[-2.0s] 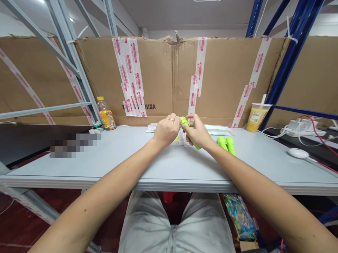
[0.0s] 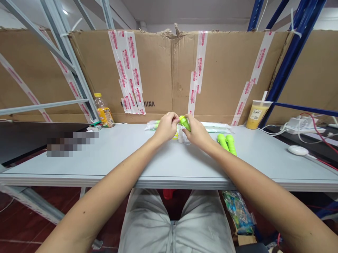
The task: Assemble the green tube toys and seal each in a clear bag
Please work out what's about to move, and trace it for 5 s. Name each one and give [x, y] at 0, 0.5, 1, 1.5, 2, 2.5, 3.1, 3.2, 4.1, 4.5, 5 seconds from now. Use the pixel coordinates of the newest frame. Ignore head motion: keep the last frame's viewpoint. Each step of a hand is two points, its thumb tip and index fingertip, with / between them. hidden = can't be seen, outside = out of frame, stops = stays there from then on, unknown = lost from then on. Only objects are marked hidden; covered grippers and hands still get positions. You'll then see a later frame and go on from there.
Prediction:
yellow plastic ring: [180, 119] [180, 117] [180, 114] [180, 115] [180, 114] [181, 113] stops
left hand: [177, 120]/[178, 122] [179, 122]/[181, 124] [177, 115]/[177, 114] [179, 116]/[180, 118] [176, 116]/[178, 118] [176, 116]/[178, 117] [180, 117]/[183, 113] stops
right hand: [185, 130]/[182, 119] [183, 129]/[185, 123] [182, 123]/[185, 121] [182, 126]/[186, 120] [182, 126]/[187, 119] [181, 126]/[187, 126] [183, 125]/[186, 118] [183, 126]/[187, 118] [185, 127]/[181, 114] [185, 127]/[182, 117] [184, 124]/[184, 121]

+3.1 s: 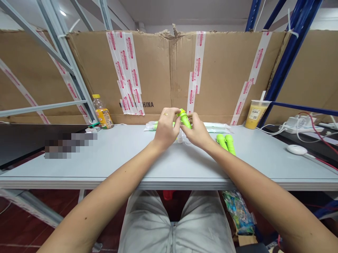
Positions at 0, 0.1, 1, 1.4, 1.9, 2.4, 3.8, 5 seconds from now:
left hand: [179, 117]/[182, 114] [179, 118]/[180, 115] [178, 118]/[180, 111] [178, 119]/[181, 114] [178, 119]/[181, 113] [176, 119]/[180, 113] [177, 115]/[178, 114] [175, 113]/[176, 119]
right hand: [182, 126]/[185, 119] [182, 127]/[186, 118] [184, 127]/[180, 115] [184, 127]/[181, 118] [183, 125]/[183, 122] [182, 127]/[184, 125] [184, 126]/[185, 122] [182, 124]/[183, 126]

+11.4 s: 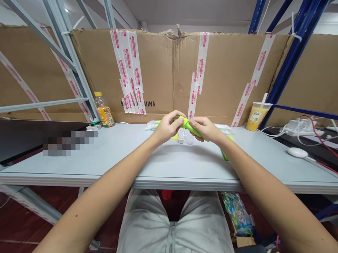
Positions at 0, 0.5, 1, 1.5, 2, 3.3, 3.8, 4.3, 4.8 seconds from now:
green toy tube: [192, 129] [198, 131] [203, 126] [205, 133] [204, 135] [204, 129] [196, 130] [192, 132] [193, 132]
yellow plastic ring: [182, 120] [183, 120] [196, 113] [193, 123] [191, 127] [197, 119] [192, 129] [188, 131] [190, 131]
white and clear toy insert: hidden hidden [181, 134] [179, 129] [182, 124] [195, 115] [188, 128] [184, 129] [187, 129]
clear plastic toy cap: hidden hidden [190, 136] [190, 136] [190, 136] [182, 124] [183, 126] [181, 127] [184, 127]
left hand: [187, 119]/[185, 120] [192, 124]/[190, 120] [179, 125]/[177, 124] [176, 123]/[174, 123] [180, 119]/[177, 121] [177, 118]/[173, 112] [186, 126]/[185, 123] [187, 128]/[183, 128] [184, 123]/[178, 129]
right hand: [188, 121]/[195, 132] [189, 119]/[188, 131] [198, 119]/[198, 120] [194, 132]/[198, 130] [192, 137]/[193, 135] [197, 130]/[197, 127] [195, 135]/[191, 132] [195, 137]/[187, 132] [195, 137]/[187, 131]

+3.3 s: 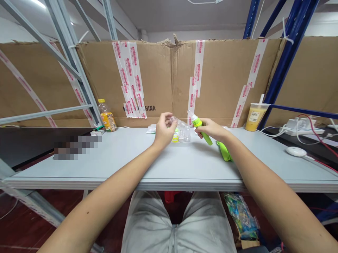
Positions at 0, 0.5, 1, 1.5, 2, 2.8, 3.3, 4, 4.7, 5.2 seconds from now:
green toy tube: [203, 131] [196, 132] [192, 134] [193, 134] [193, 134] [200, 140] [184, 140] [190, 141] [189, 137] [202, 148]
yellow plastic ring: [196, 122] [192, 132] [188, 134] [190, 133] [190, 133] [195, 139] hidden hidden hidden hidden
white and clear toy insert: [193, 117] [188, 130] [184, 132] [186, 131] [186, 132] [191, 138] hidden hidden hidden hidden
clear plastic toy cap: [181, 127] [182, 129] [180, 130] [183, 130] [184, 130] [186, 136] hidden hidden hidden hidden
left hand: [176, 121]/[173, 116] [185, 129]/[184, 125] [186, 130]/[182, 131] [184, 126]/[178, 132] [185, 127]/[179, 134] [192, 139]/[188, 140] [188, 149]/[183, 148] [182, 142]/[184, 141] [181, 139]/[183, 138] [183, 134]/[180, 140]
right hand: [196, 132]/[196, 129] [195, 137]/[191, 135] [194, 139]/[187, 135] [195, 139]/[187, 133] [193, 139]/[188, 134] [194, 151]/[201, 145] [186, 140]/[184, 137] [192, 147]/[191, 145] [194, 141]/[194, 140] [188, 156]/[197, 148]

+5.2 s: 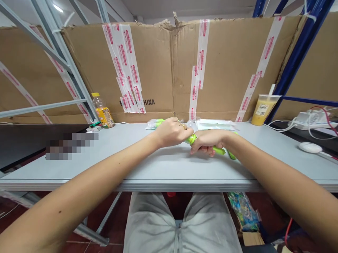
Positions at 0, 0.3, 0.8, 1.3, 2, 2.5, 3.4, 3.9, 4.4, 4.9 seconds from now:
green toy tube: [206, 145] [195, 129] [178, 127] [165, 124] [169, 109] [176, 115] [181, 122] [186, 118] [189, 120] [189, 122]
white and clear toy insert: hidden hidden hidden hidden hidden hidden [163, 121] [169, 116] [172, 118] [174, 118]
clear plastic toy cap: hidden [170, 128] hidden hidden hidden hidden [160, 120] [166, 116] [169, 118] [171, 117]
clear plastic bag: [212, 124] [212, 124] [206, 123] [206, 112] [201, 110] [203, 115] [202, 121] [200, 118] [200, 119] [198, 120]
left hand: [185, 130]/[181, 137] [175, 128]/[170, 124] [165, 132]/[162, 127] [157, 127]/[153, 124] [155, 114]/[155, 108] [166, 122]/[162, 112] [170, 123]/[166, 118] [170, 118]/[166, 112] [171, 122]/[166, 116] [172, 122]/[169, 115]
right hand: [190, 155]/[200, 146] [213, 94]/[212, 100] [208, 125]/[205, 118] [208, 117]/[204, 111] [194, 114]/[192, 105] [194, 119]/[191, 110] [190, 129]/[186, 119] [190, 124]/[187, 116] [188, 127]/[189, 123] [186, 127]/[187, 124]

